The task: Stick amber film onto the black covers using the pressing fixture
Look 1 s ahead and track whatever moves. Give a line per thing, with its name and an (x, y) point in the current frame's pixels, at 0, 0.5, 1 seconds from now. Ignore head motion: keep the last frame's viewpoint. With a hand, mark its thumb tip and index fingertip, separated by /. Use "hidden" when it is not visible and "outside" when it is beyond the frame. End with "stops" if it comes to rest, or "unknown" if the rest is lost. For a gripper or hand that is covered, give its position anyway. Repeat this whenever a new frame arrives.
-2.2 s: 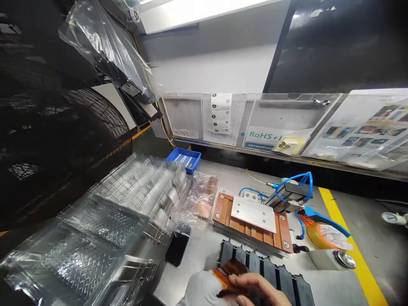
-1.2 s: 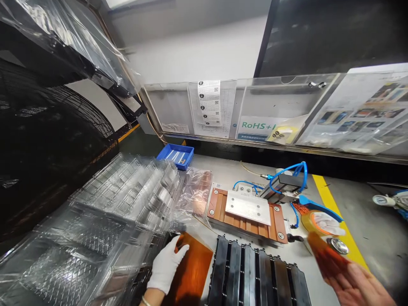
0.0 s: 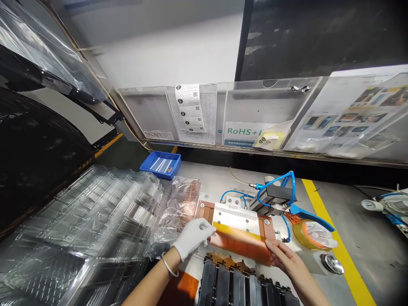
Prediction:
amber film sheet: (241, 241) (237, 226) (237, 225)
left hand: (216, 229)/(212, 234) (217, 214)/(212, 219) (214, 214)/(212, 218)
right hand: (265, 241)/(267, 253) (256, 222)/(262, 233) (259, 222)/(272, 234)

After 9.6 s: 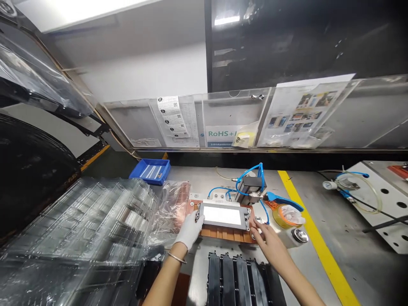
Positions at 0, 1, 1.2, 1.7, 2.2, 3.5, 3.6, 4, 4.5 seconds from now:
black plastic cover: (223, 216) (220, 286) (228, 276) (228, 275) (228, 277) (219, 283) (219, 280) (222, 285) (212, 287)
left hand: (205, 215)/(204, 215) (180, 259)/(181, 246) (206, 281)/(207, 274) outside outside/(244, 288) unknown
right hand: (253, 229)/(251, 223) (258, 300)/(245, 271) (254, 298)/(248, 265) (255, 294)/(251, 264) (254, 304)/(252, 267) outside/(243, 272) (251, 305)/(245, 273) outside/(248, 276) outside/(237, 279)

